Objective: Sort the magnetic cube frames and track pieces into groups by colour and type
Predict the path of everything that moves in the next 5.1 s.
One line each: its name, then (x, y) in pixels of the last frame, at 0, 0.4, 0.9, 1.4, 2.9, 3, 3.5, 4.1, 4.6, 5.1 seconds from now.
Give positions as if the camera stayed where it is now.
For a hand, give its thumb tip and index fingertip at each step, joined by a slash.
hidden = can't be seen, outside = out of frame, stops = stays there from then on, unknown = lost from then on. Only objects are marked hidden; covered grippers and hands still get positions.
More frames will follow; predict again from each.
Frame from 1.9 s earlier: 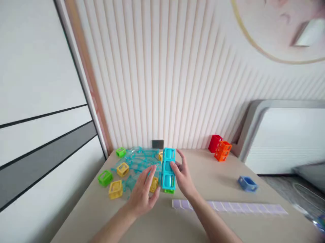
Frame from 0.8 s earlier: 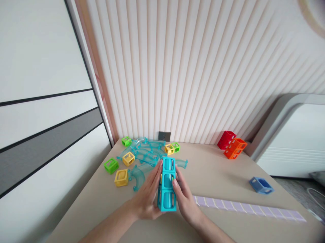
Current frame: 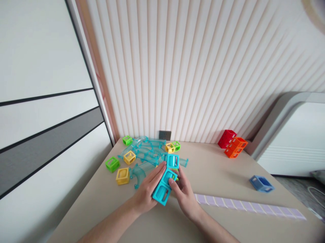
teal cube frame: (173, 161) (172, 161) (172, 160) (174, 161) (176, 163) (176, 163) (180, 161) (178, 161) (180, 161) (177, 162)
teal cube frame: (161, 194) (158, 190) (157, 188) (159, 190) (161, 193) (161, 193) (163, 187) (161, 186) (164, 186) (161, 184)
left hand: (163, 187)/(166, 167) (160, 180)/(165, 168) (162, 180)/(164, 168) (161, 180)/(166, 170) (164, 184)/(170, 174) (164, 183)/(169, 173) (161, 179)/(167, 175) stops
right hand: (172, 178)/(172, 160) (174, 177)/(177, 160) (175, 176)/(177, 159) (175, 174)/(175, 159) (177, 173)/(178, 160) (177, 173)/(178, 160) (180, 169)/(180, 159) (179, 170)/(178, 158) (181, 168)/(180, 158) (178, 169)/(176, 158)

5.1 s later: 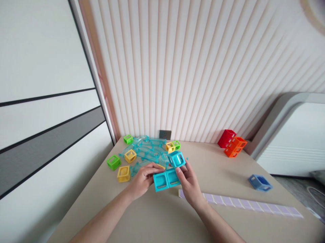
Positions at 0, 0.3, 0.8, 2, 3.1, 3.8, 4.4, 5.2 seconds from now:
teal cube frame: (177, 160) (175, 161) (173, 163) (172, 163) (169, 167) (166, 164) (165, 164) (164, 166)
teal cube frame: (173, 178) (174, 180) (176, 184) (176, 182) (176, 186) (176, 179) stops
teal cube frame: (160, 182) (158, 184) (157, 188) (160, 188) (160, 193) (161, 188) stops
left hand: (162, 177)/(166, 172) (162, 179)/(164, 177) (162, 186)/(160, 184) (163, 182)/(161, 166) (164, 186)/(165, 171) (164, 182)/(167, 173) (164, 183)/(168, 170) (163, 182)/(166, 175)
right hand: (177, 167)/(175, 156) (178, 169)/(174, 156) (177, 170)/(172, 159) (176, 170)/(173, 159) (173, 173)/(170, 158) (175, 170)/(172, 158) (175, 172)/(171, 159) (173, 173)/(169, 167)

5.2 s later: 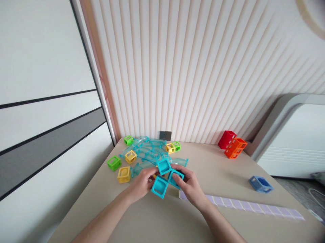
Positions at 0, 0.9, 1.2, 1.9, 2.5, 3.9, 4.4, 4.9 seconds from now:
teal cube frame: (164, 167) (163, 169) (162, 170) (162, 171) (161, 171) (159, 172) (159, 168) (161, 170)
teal cube frame: (160, 187) (160, 189) (160, 193) (161, 194) (161, 193) (158, 194) (157, 196) (161, 192)
left hand: (163, 183)/(166, 176) (161, 184)/(162, 182) (157, 183)/(154, 188) (159, 181)/(153, 189) (157, 184)/(154, 187) (156, 181)/(155, 185) (160, 187)/(157, 181) (155, 189)/(157, 187)
right hand: (173, 173)/(169, 168) (173, 173)/(170, 167) (173, 173)/(173, 175) (175, 172)/(175, 178) (173, 172)/(172, 176) (171, 174)/(170, 178) (170, 175)/(169, 178) (173, 171)/(171, 174)

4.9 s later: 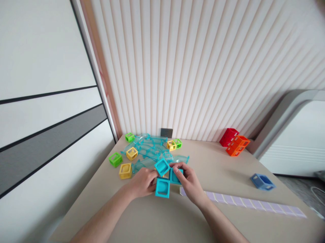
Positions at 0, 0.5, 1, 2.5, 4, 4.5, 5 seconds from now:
teal cube frame: (162, 167) (161, 168) (161, 167) (156, 150) (173, 137) stops
teal cube frame: (176, 176) (176, 177) (175, 178) (182, 147) stops
teal cube frame: (162, 188) (162, 188) (160, 189) (153, 166) (147, 145) stops
orange cube frame: (233, 151) (233, 151) (233, 151) (233, 151) (233, 151) (234, 151) (164, 161)
orange cube frame: (237, 146) (237, 146) (237, 146) (237, 146) (237, 146) (238, 146) (172, 153)
orange cube frame: (243, 141) (243, 141) (243, 141) (243, 141) (243, 141) (243, 140) (183, 145)
left hand: (156, 185)/(158, 183) (155, 179)/(157, 181) (154, 180)/(158, 180) (159, 166)/(160, 159) (141, 144)/(148, 136) (149, 145)/(155, 139) (164, 162)/(166, 144)
right hand: (175, 168)/(172, 171) (173, 170)/(171, 171) (171, 170)/(170, 173) (180, 148)/(180, 142) (192, 136)/(192, 131) (235, 142)/(245, 137) (178, 149)/(180, 141)

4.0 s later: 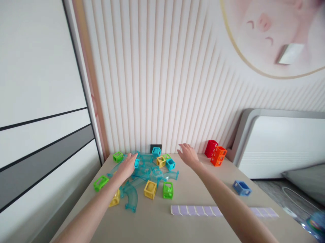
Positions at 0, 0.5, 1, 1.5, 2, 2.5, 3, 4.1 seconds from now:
orange cube frame: (216, 161) (215, 161) (153, 177) (132, 174) (130, 176) (127, 178) stops
orange cube frame: (219, 156) (217, 156) (160, 168) (152, 159) (145, 160) (140, 146) (144, 149) (143, 149)
orange cube frame: (221, 151) (220, 150) (169, 160) (157, 151) (154, 153) (151, 164) stops
red cube frame: (209, 153) (209, 153) (209, 153) (209, 153) (209, 153) (209, 153) (209, 153) (131, 149)
red cube frame: (211, 148) (211, 148) (211, 148) (211, 148) (211, 148) (211, 148) (211, 148) (164, 149)
red cube frame: (213, 144) (213, 144) (213, 144) (213, 144) (213, 144) (213, 144) (213, 144) (168, 145)
left hand: (130, 162)/(137, 154) (138, 163)/(144, 156) (153, 179)/(154, 160) (134, 176)/(137, 164) (146, 165)/(147, 160) (143, 147)/(141, 146) (144, 147)/(145, 147) (138, 145)/(137, 144)
right hand: (179, 150)/(178, 145) (215, 152)/(222, 147) (165, 164)/(167, 156) (154, 157)/(157, 147) (152, 153)/(154, 148) (150, 167)/(154, 153) (210, 147)/(223, 146) (165, 149)/(166, 144)

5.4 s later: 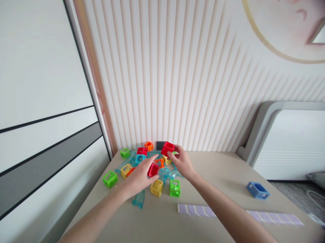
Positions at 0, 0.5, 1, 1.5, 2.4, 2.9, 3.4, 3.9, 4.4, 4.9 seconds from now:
red cube frame: (153, 169) (144, 202) (148, 199) (145, 199) stops
red cube frame: (168, 148) (170, 165) stops
blue cube frame: (258, 190) (258, 190) (252, 187) (166, 153) (158, 154) (158, 154) (158, 154) (158, 154) (158, 154) hidden
long lilac strip: (240, 215) (240, 215) (240, 215) (240, 215) (231, 214) (203, 142) (184, 147) (184, 149) (173, 145) (175, 142)
left hand: (158, 174)/(160, 156) (149, 207)/(155, 190) (150, 203)/(156, 197) (189, 215)/(194, 207) (186, 214)/(194, 211) (159, 152)/(159, 149) (146, 152)/(148, 149) (152, 144)/(150, 136) (149, 145)/(154, 142) (163, 155)/(166, 146)
right hand: (168, 152)/(169, 148) (174, 168)/(175, 161) (247, 185)/(247, 183) (166, 156)/(163, 148) (229, 220)/(222, 214) (190, 144)/(184, 139) (172, 151)/(173, 146) (171, 148)/(175, 150) (173, 147)/(171, 143) (177, 143)/(175, 144)

